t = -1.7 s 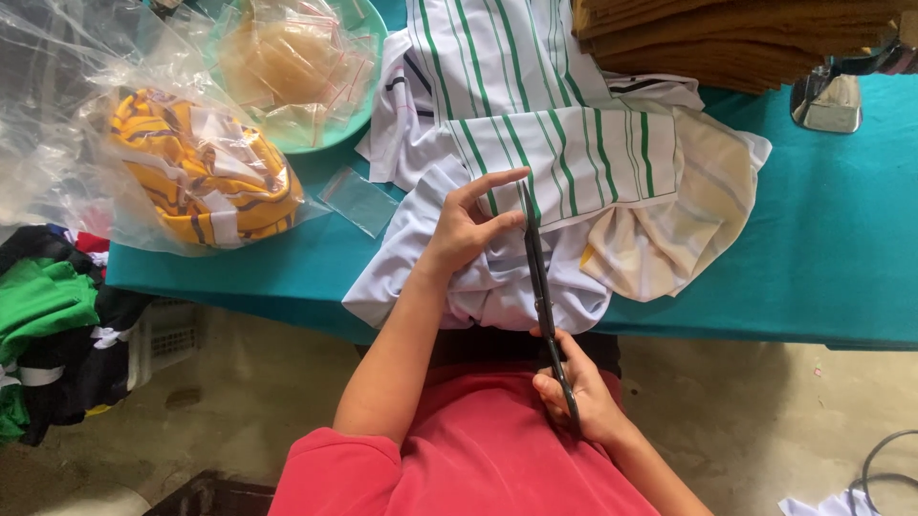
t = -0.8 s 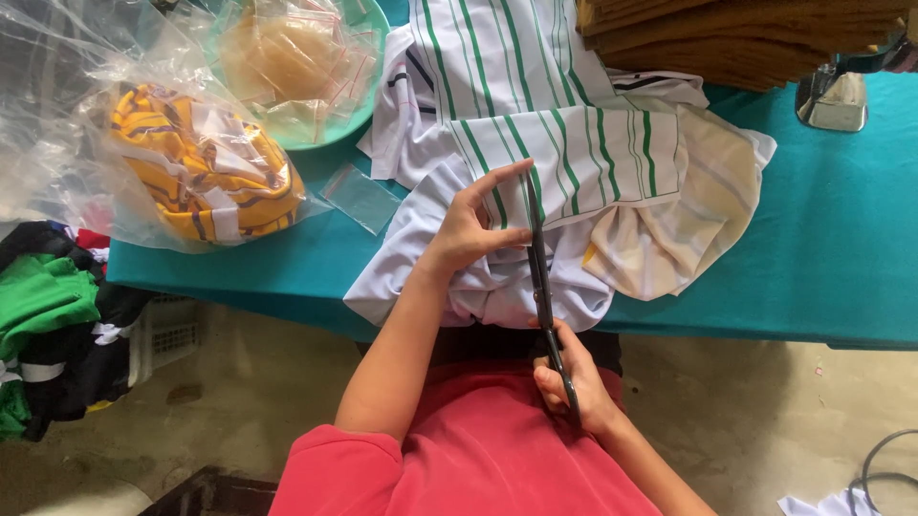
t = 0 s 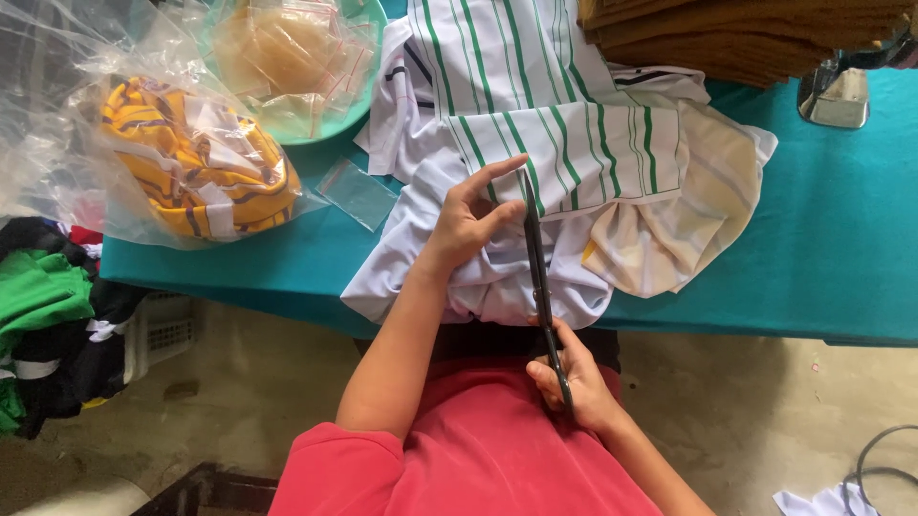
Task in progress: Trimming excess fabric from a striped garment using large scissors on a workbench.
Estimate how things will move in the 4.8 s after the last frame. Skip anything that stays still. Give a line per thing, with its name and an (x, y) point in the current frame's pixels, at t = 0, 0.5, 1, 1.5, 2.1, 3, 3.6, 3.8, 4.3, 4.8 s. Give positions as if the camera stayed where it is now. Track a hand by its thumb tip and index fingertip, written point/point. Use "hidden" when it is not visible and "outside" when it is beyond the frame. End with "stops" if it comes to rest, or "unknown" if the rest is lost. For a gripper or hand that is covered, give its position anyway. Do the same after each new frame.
left hand: (522, 206)/(526, 163) (516, 200)/(518, 163) (522, 207)/(520, 164) (525, 222)/(521, 159) (525, 232)/(523, 156) (524, 220)/(519, 159) (531, 236)/(518, 153) (532, 237)/(520, 153) (529, 230)/(520, 153) (521, 198)/(524, 161)

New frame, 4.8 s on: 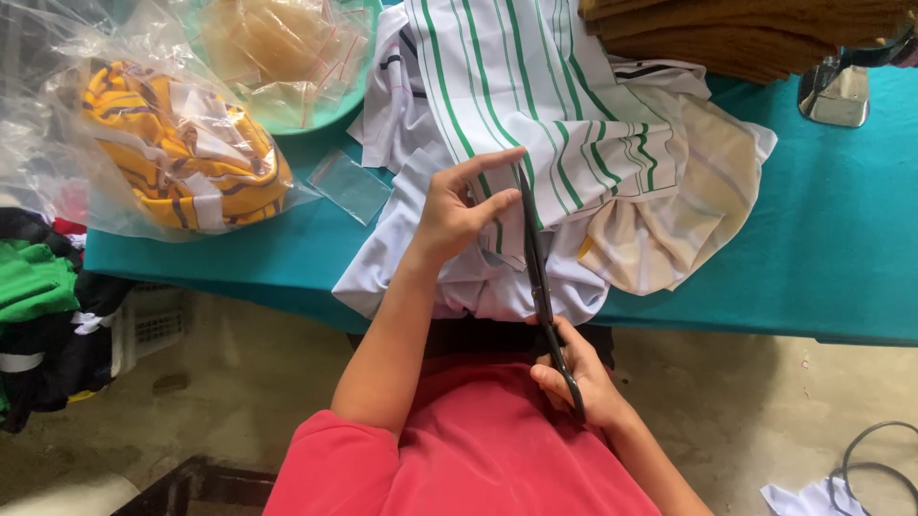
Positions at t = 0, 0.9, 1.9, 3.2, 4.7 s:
large black scissors: (542, 295) (537, 288) (532, 293) (711, 121) (616, 26)
white fabric with green stripes: (538, 115) (536, 112) (533, 113) (533, 120) (511, 93)
left hand: (519, 195)/(522, 156) (520, 226)/(513, 144) (508, 198)/(507, 145) (477, 172)/(479, 127) (456, 123)/(456, 49)
right hand: (532, 370)/(525, 328) (525, 361)/(522, 319) (528, 368)/(520, 326) (647, 211)/(713, 140) (632, 126)/(649, 41)

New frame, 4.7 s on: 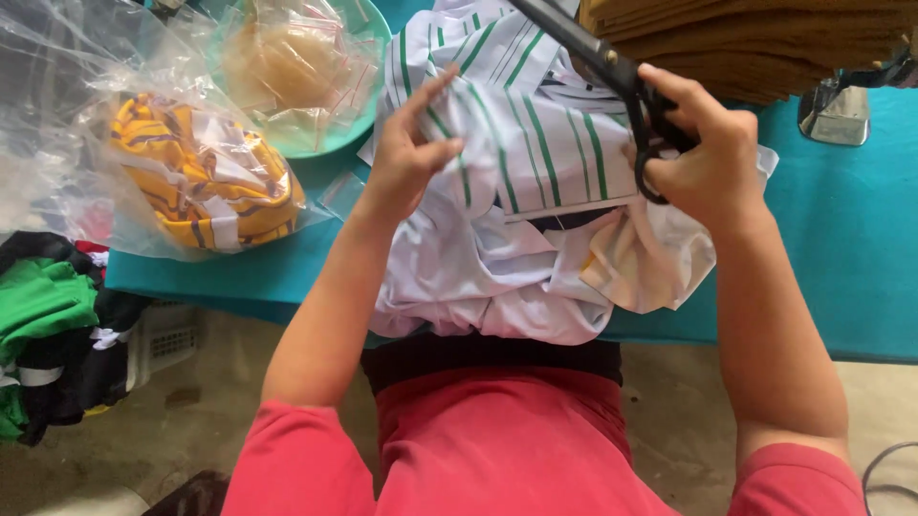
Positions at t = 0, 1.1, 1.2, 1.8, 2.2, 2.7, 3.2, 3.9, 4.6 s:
large black scissors: (610, 67) (622, 142) stops
white fabric with green stripes: (514, 122) (512, 144) (516, 168) (489, 195) (473, 195) (476, 201) (477, 199) (448, 63) (469, 33)
left hand: (462, 150)/(461, 81) (519, 179)/(497, 110) (491, 145)/(476, 93) (435, 104)/(417, 34) (398, 125)/(386, 49) (407, 114)/(414, 82) (389, 143)/(400, 130) (416, 114)/(402, 124) (395, 115)/(391, 133)
right hand: (631, 152)/(645, 74) (603, 267)/(593, 260) (594, 302)/(587, 293) (556, 149)/(554, 149) (493, 59)/(499, 54) (468, 112)/(471, 102) (534, 29)/(531, 23) (512, 66)/(511, 27) (636, 61)/(631, 49)

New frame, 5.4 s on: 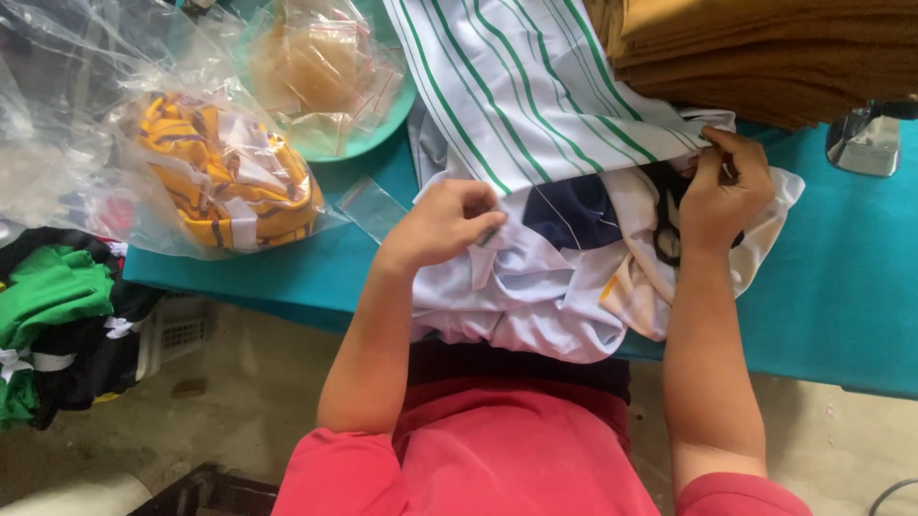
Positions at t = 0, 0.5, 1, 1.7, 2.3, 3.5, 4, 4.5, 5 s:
large black scissors: (660, 179) (660, 179) (673, 177) (727, 228) (696, 274) (641, 114) (690, 59) (677, 91) (595, 116)
white fabric with green stripes: (531, 93) (523, 88) (525, 86) (530, 85) (521, 103) (511, 109) (511, 91) stops
left hand: (499, 215)/(492, 226) (536, 231)/(531, 142) (512, 185)/(511, 137) (537, 203)/(551, 184) (500, 194)/(523, 188) (496, 257)/(495, 184) (508, 187)/(515, 170) (527, 182)/(543, 179) (519, 153)/(538, 140)
right hand: (720, 150)/(706, 132) (700, 157)/(701, 127) (687, 218)/(694, 197) (745, 231)/(732, 224) (708, 314)/(676, 292) (631, 181)/(667, 131) (693, 133)/(718, 79) (638, 163)/(676, 106) (587, 189)/(599, 143)

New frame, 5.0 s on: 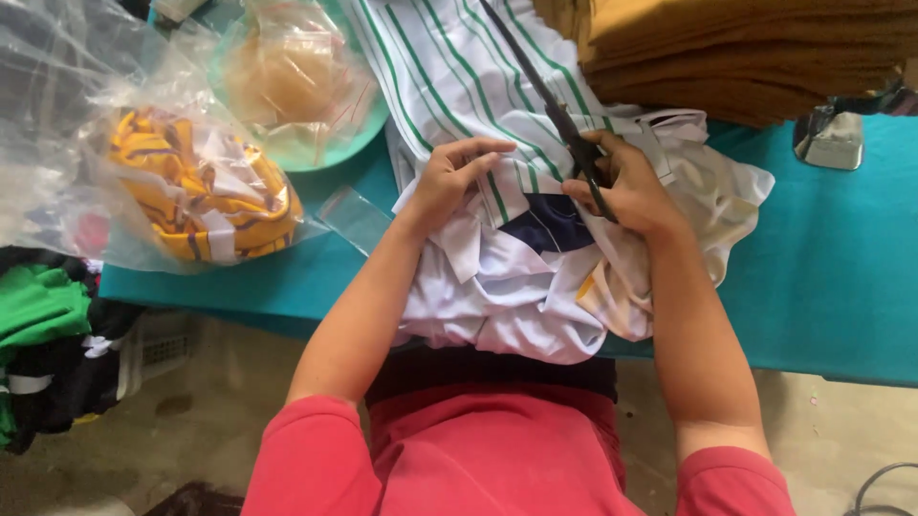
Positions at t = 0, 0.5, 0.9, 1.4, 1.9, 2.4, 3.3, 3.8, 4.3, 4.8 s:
large black scissors: (558, 115) (566, 112) (584, 99) (639, 90) (610, 85) (605, 83) (635, 168) (574, 255) (556, 291) (543, 289)
left hand: (493, 155)/(512, 142) (504, 181)/(521, 157) (499, 169)/(511, 145) (503, 166)/(516, 150) (496, 182)/(532, 159) (504, 169)/(528, 150) (502, 171)/(519, 154) (491, 157)/(496, 128) (486, 164)/(493, 123) (495, 166)/(497, 127)
right hand: (563, 189)/(572, 143) (569, 191)/(575, 148) (566, 181)/(590, 138) (584, 148)/(642, 117) (582, 153)/(633, 116) (584, 155)/(631, 117) (615, 263)/(626, 207) (595, 332)/(569, 273) (600, 370)/(558, 304) (579, 366)/(549, 308)

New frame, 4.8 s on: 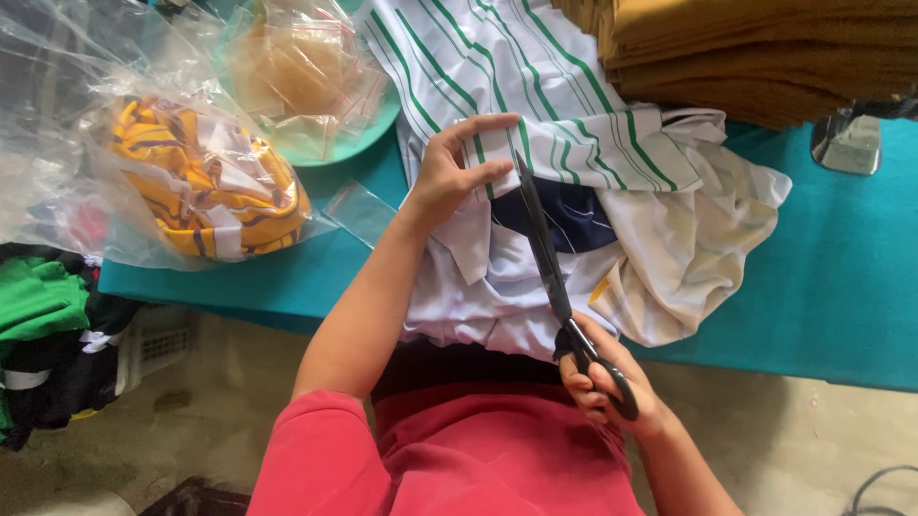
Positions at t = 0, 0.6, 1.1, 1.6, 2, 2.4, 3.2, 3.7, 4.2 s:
large black scissors: (556, 291) (541, 272) (538, 262) stops
left hand: (512, 165)/(515, 124) (520, 174)/(511, 101) (529, 182)/(515, 99) (530, 188)/(518, 101) (523, 173)/(515, 99) (514, 164)/(511, 100) (524, 193)/(510, 93) (515, 168)/(509, 104) (518, 178)/(510, 98)
right hand: (594, 371)/(561, 310) (562, 343)/(533, 285) (548, 337)/(533, 275) (534, 330)/(533, 277) (531, 331)/(533, 280) (530, 339)/(528, 285) (529, 331)/(525, 278) (530, 334)/(528, 282) (533, 341)/(526, 281)

